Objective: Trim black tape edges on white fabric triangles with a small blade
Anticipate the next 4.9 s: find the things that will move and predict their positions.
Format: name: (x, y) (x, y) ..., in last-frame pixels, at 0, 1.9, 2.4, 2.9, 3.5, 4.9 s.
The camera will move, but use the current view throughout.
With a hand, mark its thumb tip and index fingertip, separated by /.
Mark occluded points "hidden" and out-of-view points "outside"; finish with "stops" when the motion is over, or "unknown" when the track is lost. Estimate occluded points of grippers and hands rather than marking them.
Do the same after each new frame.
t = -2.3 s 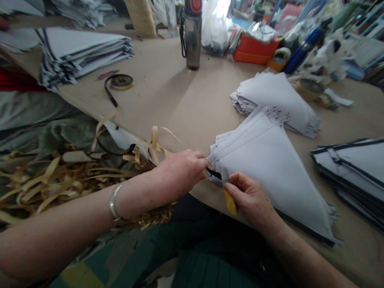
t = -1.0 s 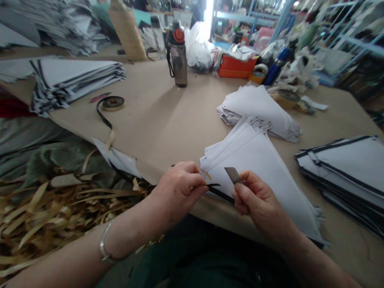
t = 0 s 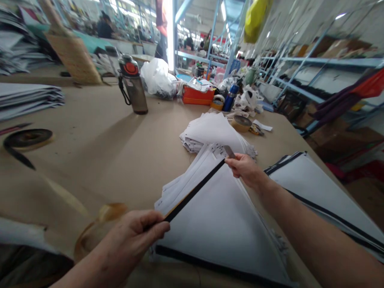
small blade with yellow handle: (231, 154) (226, 154) (227, 154) (208, 169) (166, 202) (242, 187)
black tape strip with tan backing: (193, 192) (137, 252) (158, 238) (156, 236) (153, 232) (170, 233)
white fabric triangle: (223, 224) (223, 224) (223, 224) (223, 224) (223, 224) (216, 216)

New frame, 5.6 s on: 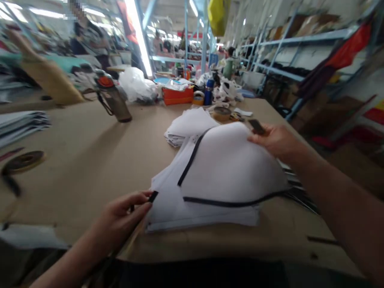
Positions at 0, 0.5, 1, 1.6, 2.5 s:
small blade with yellow handle: (231, 162) (259, 155) (244, 196) (267, 209) (251, 214)
black tape strip with tan backing: (151, 198) (206, 213) (218, 217) (221, 218) (214, 220)
white fabric triangle: (225, 187) (282, 158) stops
left hand: (151, 205)/(151, 211) (205, 217)/(199, 224) (211, 230)/(200, 238) (190, 228)/(177, 238) (188, 228)/(180, 238)

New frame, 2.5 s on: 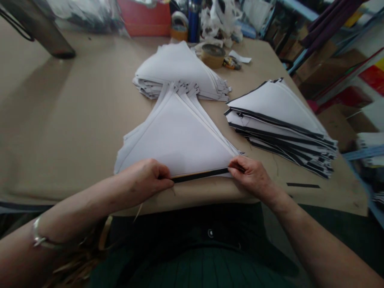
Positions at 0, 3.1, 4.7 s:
black tape strip with tan backing: (199, 175) (29, 223) (93, 215)
left hand: (171, 184)/(162, 193) (118, 200)/(112, 195) (83, 237)/(91, 233)

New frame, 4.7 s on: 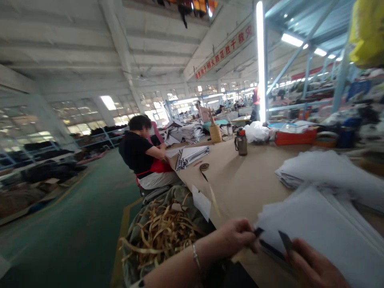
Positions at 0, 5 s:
black tape strip with tan backing: (257, 233) (242, 253)

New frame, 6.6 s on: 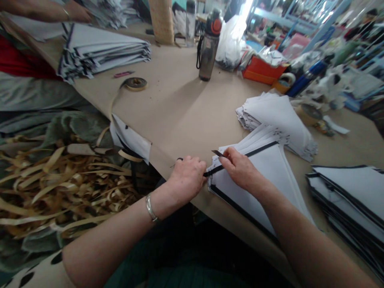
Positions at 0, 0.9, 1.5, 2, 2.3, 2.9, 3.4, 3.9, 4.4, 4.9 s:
small blade with yellow handle: (221, 155) (265, 167) (294, 175) outside outside (336, 212) (377, 248) (329, 261) (313, 246) (310, 240)
black tape strip with tan backing: (210, 172) (211, 171) (226, 174) (231, 163) (244, 166) (300, 215) (300, 226) (275, 220) (272, 218) (273, 217)
white fabric triangle: (270, 180) (270, 180) (253, 188) (312, 179) outside (366, 195) stops
left hand: (205, 176)/(202, 174) (209, 174)/(209, 179) (228, 174)/(224, 177) (235, 170)/(224, 173) (247, 172)/(238, 174) (302, 225)/(284, 223) (266, 215)/(250, 214) (248, 203)/(235, 203) (248, 200)/(238, 202) (249, 202)/(240, 203)
right hand: (221, 159)/(222, 161) (217, 176)/(216, 177) (287, 180)/(287, 181) outside outside (322, 218)/(305, 209) (347, 248)/(344, 248) (320, 257)/(313, 256) (312, 249)/(307, 253) (304, 243)/(298, 238)

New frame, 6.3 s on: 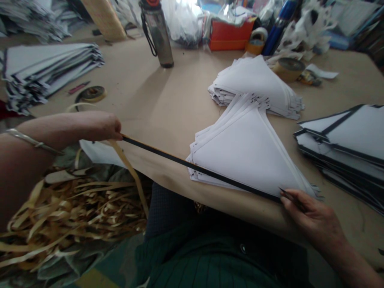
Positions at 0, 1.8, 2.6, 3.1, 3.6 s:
small blade with yellow handle: (292, 199) (207, 161) (201, 173) (199, 166) (199, 165)
black tape strip with tan backing: (198, 168) (173, 151) (155, 145) (148, 163) (140, 172)
left hand: (122, 135)/(114, 140) (155, 137)/(158, 139) (182, 162)/(180, 164) (191, 169)/(187, 175) (189, 174)/(181, 182)
right hand: (283, 201)/(280, 195) (210, 168)/(205, 164) (201, 170)/(203, 176) (201, 170)/(202, 173) (203, 170)/(204, 172)

